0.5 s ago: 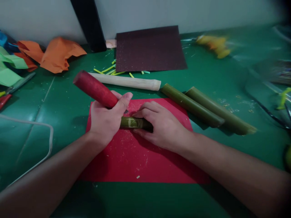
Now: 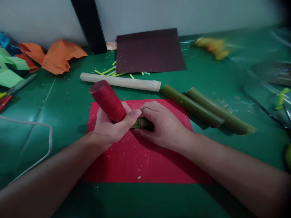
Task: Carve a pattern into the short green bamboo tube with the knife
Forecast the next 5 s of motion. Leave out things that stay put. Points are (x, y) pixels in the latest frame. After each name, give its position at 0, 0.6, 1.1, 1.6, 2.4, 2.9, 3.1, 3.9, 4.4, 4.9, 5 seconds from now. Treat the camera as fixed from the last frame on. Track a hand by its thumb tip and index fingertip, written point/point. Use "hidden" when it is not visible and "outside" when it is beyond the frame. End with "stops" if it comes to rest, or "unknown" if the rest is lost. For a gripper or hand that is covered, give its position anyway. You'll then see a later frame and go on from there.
red-handled carving knife: (110, 103) (107, 97) (111, 100) (106, 95) (115, 101) (112, 101) (113, 102) (114, 102) (100, 103) (113, 106) (113, 106)
left hand: (138, 111)/(130, 122) (135, 100)/(129, 110) (138, 108)/(130, 120) (134, 102)/(128, 111) (140, 110)/(131, 120) (141, 110)/(131, 121) (141, 110)/(131, 122) (143, 111)/(130, 122) (135, 101)/(128, 116) (142, 114)/(132, 124) (142, 115)/(132, 124)

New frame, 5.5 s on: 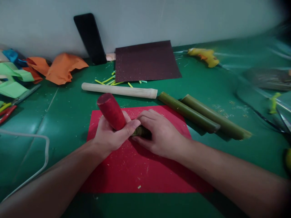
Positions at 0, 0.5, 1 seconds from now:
red-handled carving knife: (113, 113) (104, 112) (107, 114)
left hand: (139, 120)/(129, 129) (132, 110)/(127, 119) (134, 114)/(129, 123)

